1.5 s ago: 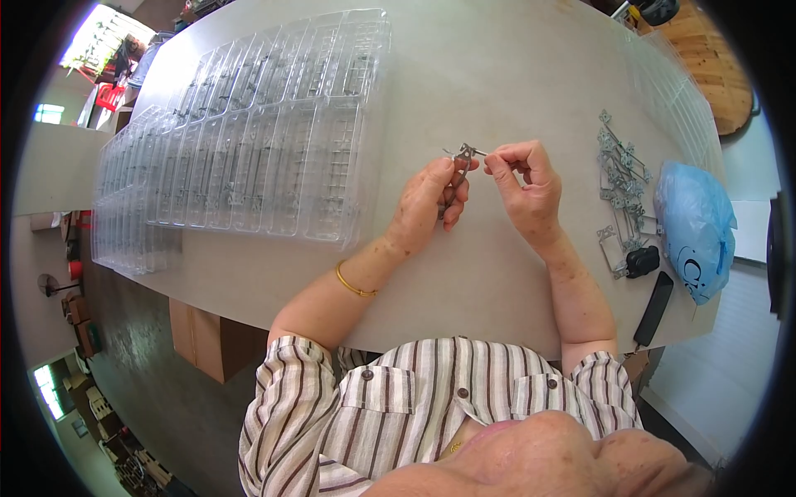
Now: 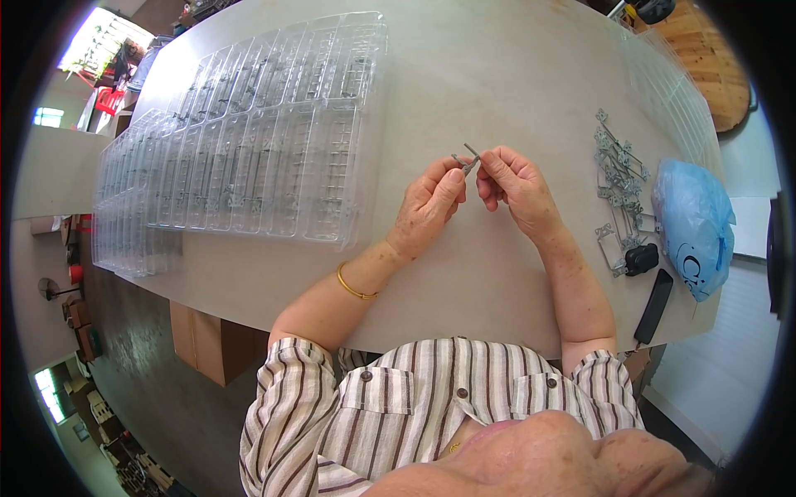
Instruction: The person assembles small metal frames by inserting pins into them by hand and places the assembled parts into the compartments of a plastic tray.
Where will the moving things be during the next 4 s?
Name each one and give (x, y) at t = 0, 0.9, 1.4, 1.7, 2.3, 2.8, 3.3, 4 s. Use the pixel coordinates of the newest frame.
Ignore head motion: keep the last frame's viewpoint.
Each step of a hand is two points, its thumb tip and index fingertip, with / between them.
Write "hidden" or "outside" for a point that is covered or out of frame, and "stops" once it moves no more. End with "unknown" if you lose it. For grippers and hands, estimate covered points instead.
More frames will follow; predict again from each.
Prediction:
small rectangular metal frame: (461, 171) (490, 184) (470, 176) (454, 174) (461, 176) (467, 172) (462, 189) (465, 161)
thin metal pin: (473, 152) (489, 158) (517, 129) (476, 156) (474, 165) (501, 141) (492, 152) (489, 137)
left hand: (455, 168)/(471, 165) (480, 194)/(485, 162) (464, 173)/(473, 161) (444, 157)/(461, 159) (460, 173)/(468, 170) (459, 171)/(470, 168) (446, 163)/(471, 164) (466, 182)/(462, 140)
right hand: (487, 150)/(483, 174) (495, 155)/(493, 169) (516, 139)/(511, 145) (488, 162)/(487, 167) (489, 171)/(490, 178) (505, 152)/(503, 160) (499, 160)/(493, 161) (500, 142)/(493, 149)

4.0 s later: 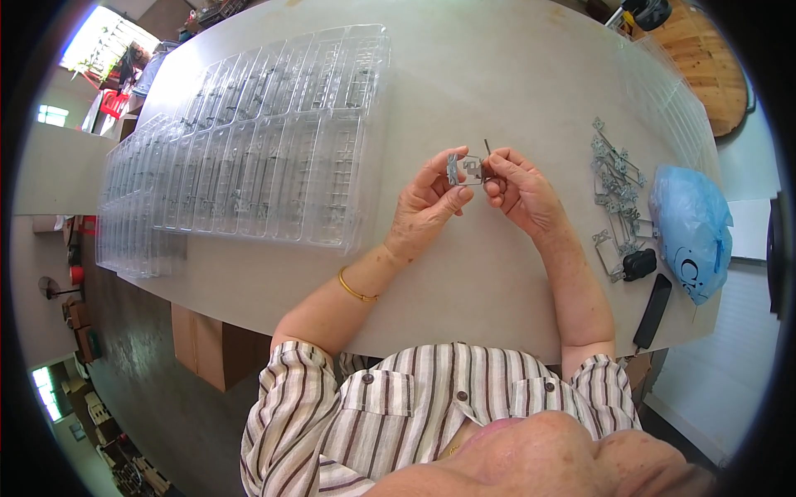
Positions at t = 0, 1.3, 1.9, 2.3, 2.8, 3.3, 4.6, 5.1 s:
small rectangular metal frame: (465, 171) (463, 182) (476, 195) (481, 201) (462, 187) (456, 188) (491, 210) (460, 186)
thin metal pin: (488, 148) (482, 174) (484, 175) (488, 183) (494, 160) (482, 174) (493, 192) (506, 154)
left hand: (466, 191)/(462, 150) (452, 175)/(474, 181) (472, 199)/(482, 189) (484, 208)/(489, 200) (455, 178)/(477, 188) (445, 170)/(474, 184) (479, 217)/(488, 214) (452, 174)/(476, 189)
right hand: (498, 152)/(492, 159) (490, 179)/(490, 182) (491, 182)/(489, 186) (497, 190)/(503, 196) (503, 169)/(500, 176) (494, 179)/(494, 184) (496, 182)/(497, 202) (511, 162)/(509, 169)

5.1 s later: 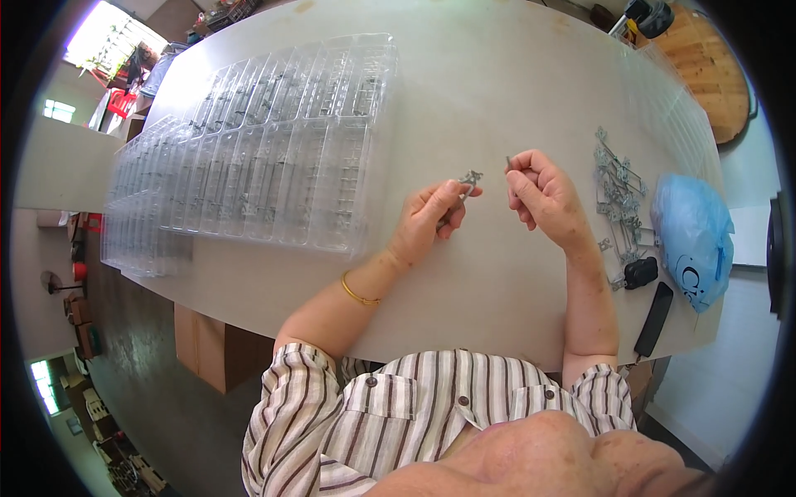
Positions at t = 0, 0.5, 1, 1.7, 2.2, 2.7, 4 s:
small rectangular metal frame: (463, 194) (474, 193) (475, 196) (480, 199) (488, 190) (500, 197) (390, 158)
thin metal pin: (509, 163) (487, 189) (490, 191) (497, 167) (524, 147) (522, 148) (524, 135)
left hand: (455, 182)/(479, 198) (463, 191)/(482, 200) (473, 199)/(482, 199) (483, 205)/(488, 179) (449, 186)/(454, 168) (474, 208)/(480, 194) (359, 168)/(373, 162)
right hand: (514, 171)/(511, 178) (494, 193)/(492, 201) (495, 194)/(494, 204) (501, 174)/(493, 175) (527, 157)/(519, 158) (527, 156)/(522, 159) (526, 143)/(519, 144)

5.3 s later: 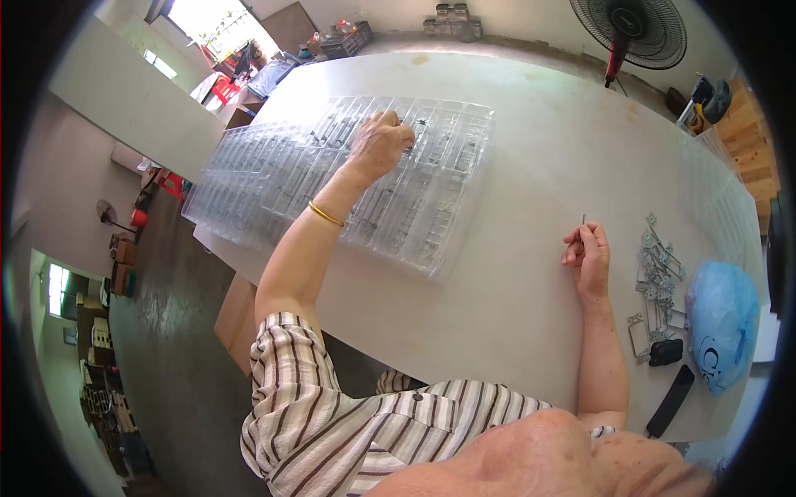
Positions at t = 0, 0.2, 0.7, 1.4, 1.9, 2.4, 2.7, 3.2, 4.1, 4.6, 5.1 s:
thin metal pin: (585, 220) (583, 221) (580, 219) (549, 217) (536, 223) (524, 229) (522, 230) (513, 238) (520, 242) (519, 243) (529, 236)
left hand: (408, 141)/(409, 140) (410, 146)/(412, 144) (388, 127)/(394, 122) (522, 314)/(537, 285) (515, 307)/(524, 263) (513, 311)/(520, 267) (509, 309)/(515, 265) stops
right hand: (586, 226)/(580, 229) (585, 226)/(579, 229) (582, 225)/(576, 229) (551, 222)/(546, 218) (535, 229)/(534, 227) (523, 236)/(527, 231) (520, 236)/(524, 231) (514, 242)/(518, 237) (517, 246)/(521, 244) (519, 247)/(523, 247) (534, 239)/(536, 241)

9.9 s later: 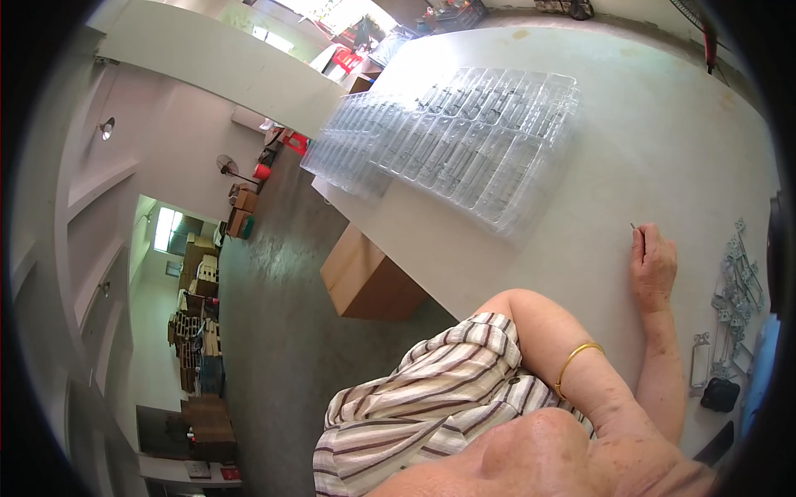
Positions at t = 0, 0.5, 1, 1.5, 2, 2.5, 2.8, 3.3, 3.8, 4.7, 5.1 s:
left hand: (635, 475)/(664, 490) (636, 472)/(668, 483) (637, 466)/(673, 474) (642, 465)/(679, 471) (642, 463)/(684, 465) (643, 456)/(687, 453) (648, 454)/(693, 451) (647, 448)/(696, 441) (645, 443)/(697, 430) (647, 436)/(703, 413) (648, 435)/(708, 407)

